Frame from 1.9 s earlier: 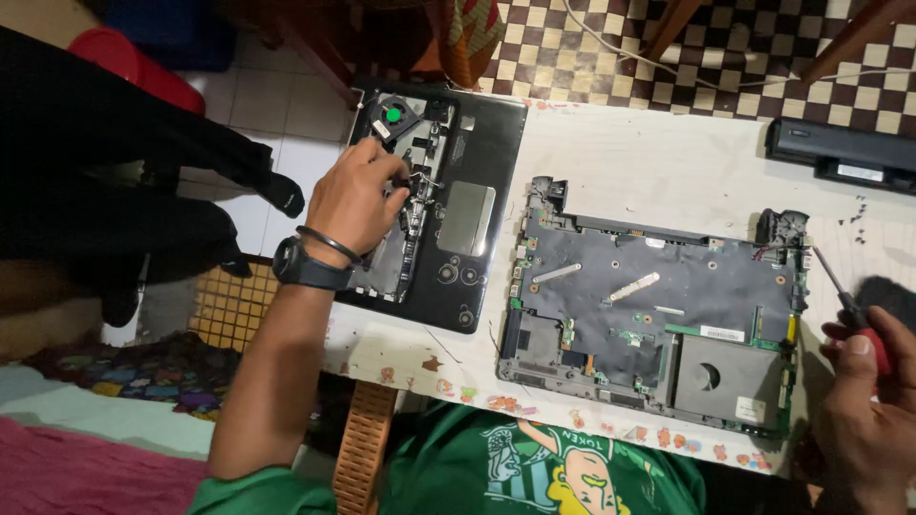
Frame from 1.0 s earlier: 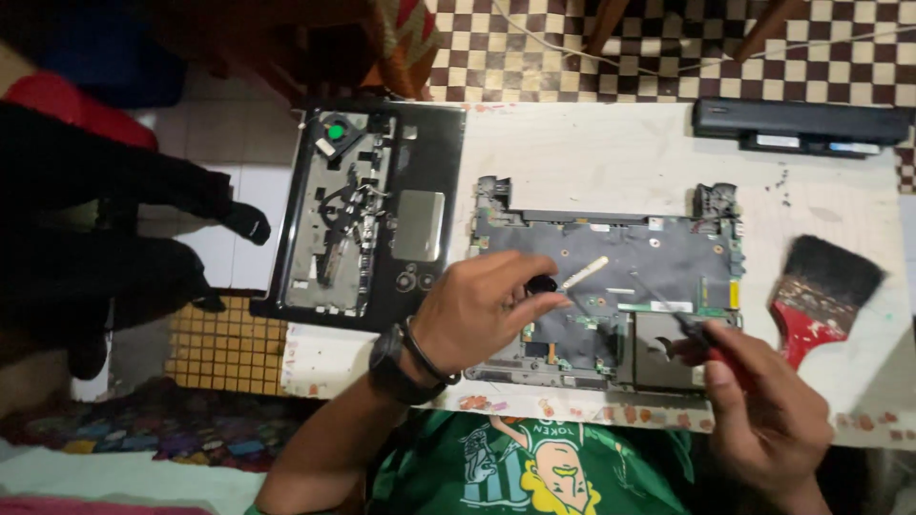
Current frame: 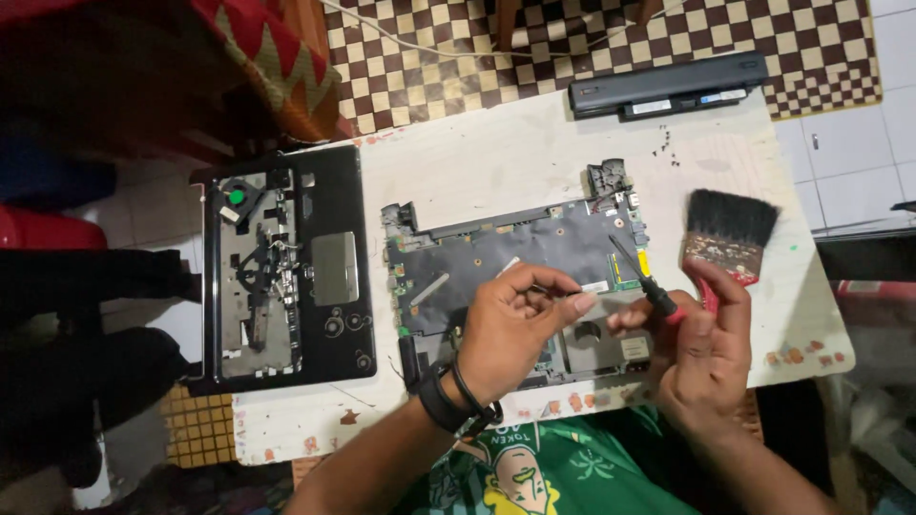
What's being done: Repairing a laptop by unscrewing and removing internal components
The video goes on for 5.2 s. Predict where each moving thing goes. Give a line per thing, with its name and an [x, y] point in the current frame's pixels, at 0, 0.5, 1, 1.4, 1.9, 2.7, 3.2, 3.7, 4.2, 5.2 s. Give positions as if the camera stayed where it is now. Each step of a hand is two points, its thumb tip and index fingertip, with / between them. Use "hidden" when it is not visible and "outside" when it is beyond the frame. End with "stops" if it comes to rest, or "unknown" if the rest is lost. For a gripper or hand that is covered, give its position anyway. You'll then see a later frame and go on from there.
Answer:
red-handled screwdriver: [658, 296] [679, 326] [671, 321] [728, 228] [637, 166] [625, 163] [627, 155] [625, 157] [628, 157] [616, 153]
small black bracket: [553, 295] [605, 291] [615, 294] [659, 209] [630, 196] [593, 179] stops
left hand: [588, 301]/[575, 293] [602, 294]/[606, 282] [606, 295]/[607, 292] [587, 270]/[589, 259] [577, 212]/[575, 182] [586, 208]/[583, 177] [593, 200]/[586, 165] stops
right hand: [697, 315]/[690, 267] [629, 327]/[635, 311] [630, 304]/[629, 294] [676, 213]/[679, 217] [621, 178]/[622, 174] [608, 178]/[613, 180] [606, 178]/[611, 182] [611, 177]/[614, 184] [607, 177]/[613, 177] [604, 175]/[612, 184]

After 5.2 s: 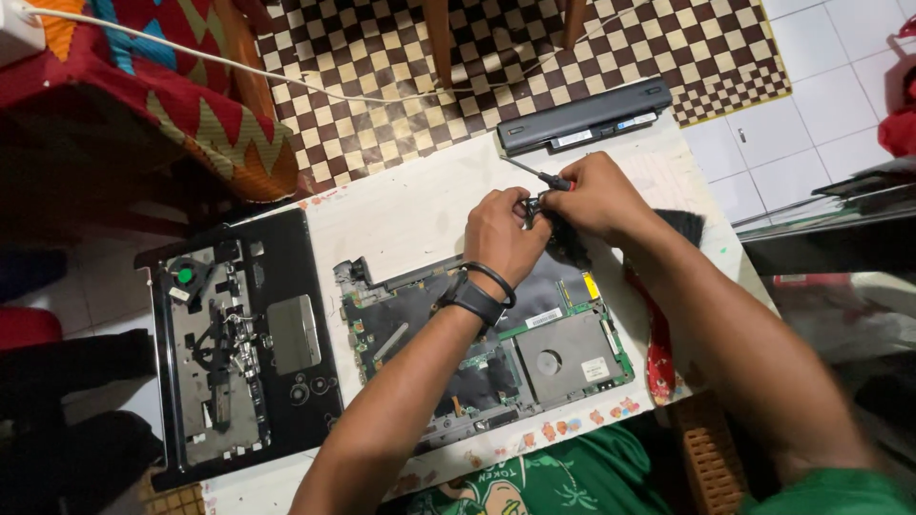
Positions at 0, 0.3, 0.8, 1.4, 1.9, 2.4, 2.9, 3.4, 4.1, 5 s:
red-handled screwdriver: [554, 180] [553, 182] [557, 188] [697, 156] [686, 155] [669, 177] [664, 176] [661, 178] [629, 254] [602, 342]
tiny screw: hidden hidden hidden hidden hidden hidden [604, 177] [604, 178] [542, 263] [507, 311]
left hand: [540, 220]/[529, 200] [538, 219]/[529, 200] [542, 220]/[527, 199] [550, 210]/[538, 200] [551, 211]/[534, 201] [528, 230]/[501, 195] [519, 242]/[496, 210] [521, 247]/[499, 215] [546, 273]/[544, 256] [498, 317]/[505, 305]
right hand: [546, 202]/[556, 209] [550, 202]/[558, 209] [553, 205]/[558, 210] [676, 160]/[693, 154] [690, 154]/[689, 151] [676, 177]/[668, 179] [669, 177]/[662, 178] [667, 179]/[661, 179] [631, 254]/[624, 244] [616, 356]/[616, 324]

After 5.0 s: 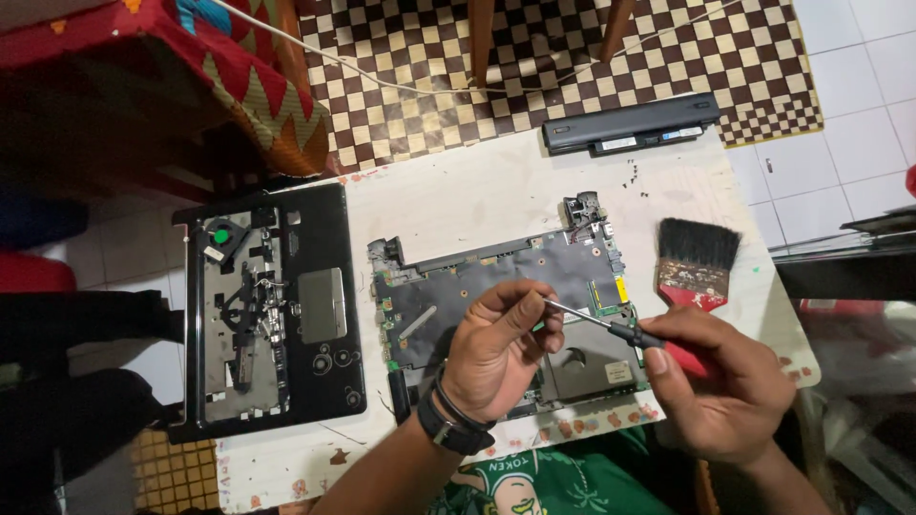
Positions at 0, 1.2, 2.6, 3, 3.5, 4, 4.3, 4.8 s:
red-handled screwdriver: [640, 339] [621, 335] [606, 173] [598, 170] [598, 167] [602, 173] [591, 179] [594, 178]
left hand: [536, 305]/[544, 294] [525, 298]/[534, 287] [542, 295]/[523, 273] stops
right hand: [653, 353]/[655, 323] [642, 356]/[650, 324] [587, 176]/[598, 169] [581, 186]/[591, 168] [580, 166]/[583, 147] [577, 169]/[592, 147] [587, 174]/[599, 158] [585, 179]/[592, 154]

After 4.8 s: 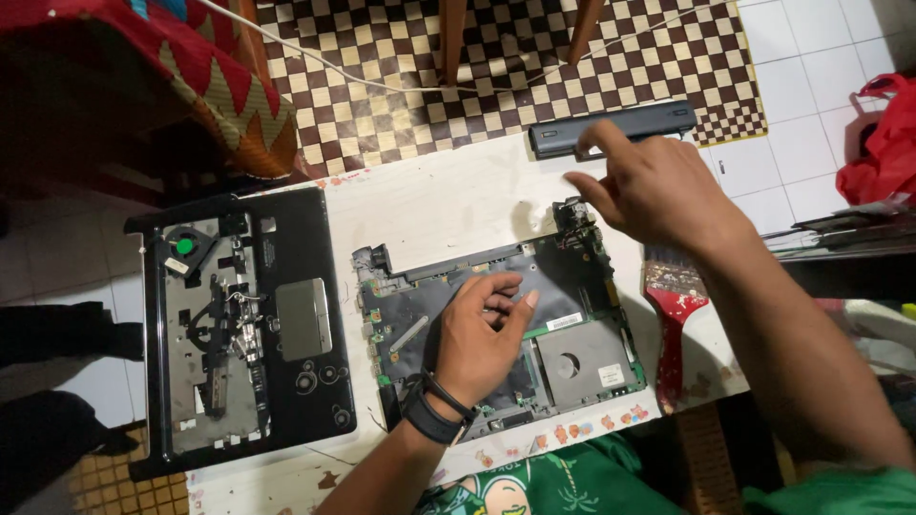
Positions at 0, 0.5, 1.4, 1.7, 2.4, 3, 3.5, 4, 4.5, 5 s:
right hand: [582, 185]/[587, 159] [574, 167]/[615, 168] [572, 172]/[566, 144] [589, 191]/[560, 134] [579, 195]/[572, 174] [572, 191]/[577, 181] [581, 186]/[583, 183] [577, 189]/[576, 186] [582, 191]/[586, 184] [599, 208]/[592, 187]

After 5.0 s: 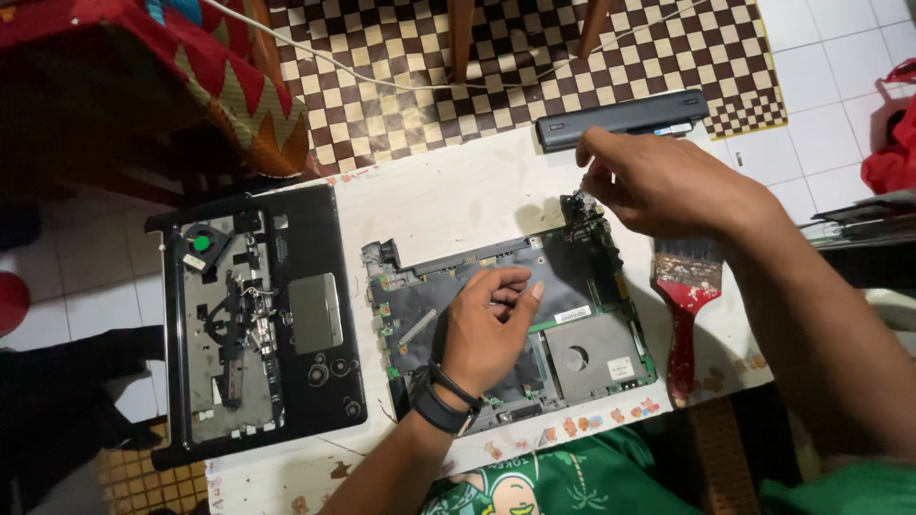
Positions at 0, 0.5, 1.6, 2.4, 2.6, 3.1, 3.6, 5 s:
red-handled screwdriver: [590, 177] [590, 178] [588, 176] [589, 174] [600, 165] [594, 150] [571, 180] [649, 200]
left hand: [538, 287]/[532, 280] [539, 289]/[525, 278] [536, 289]/[524, 278] [538, 289]/[526, 278] [537, 289]/[530, 280] [552, 316]/[541, 289] [495, 465]/[464, 382] [474, 435]/[460, 388]
right hand: [604, 199]/[596, 178] [597, 183]/[595, 173] [591, 181]/[595, 168] [588, 170]/[593, 152] [605, 164]/[613, 148] [615, 171]/[603, 158] [587, 197]/[581, 181] [669, 220]/[661, 206]

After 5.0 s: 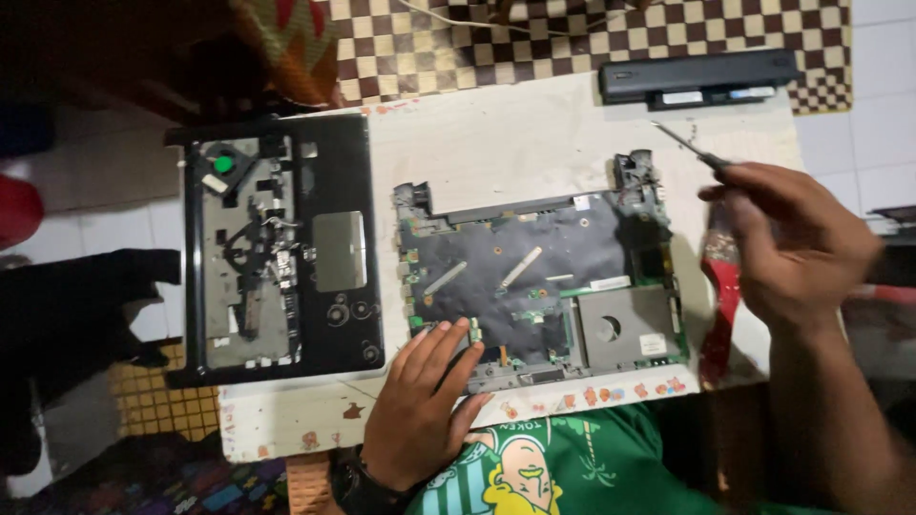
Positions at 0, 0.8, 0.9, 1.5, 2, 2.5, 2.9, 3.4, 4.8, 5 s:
red-handled screwdriver: [719, 166] [806, 318] [809, 333] [737, 374] [722, 375] [718, 382] [708, 386] [723, 390] [758, 326] [754, 322]
right hand: [738, 191]/[732, 174] [810, 326]/[818, 304] [836, 337]/[825, 322] [724, 367]/[715, 366] [711, 367]/[705, 365] [708, 381]/[704, 374] [682, 391]/[686, 378] [704, 396]/[708, 371] [743, 320]/[747, 318] [737, 326]/[740, 315]

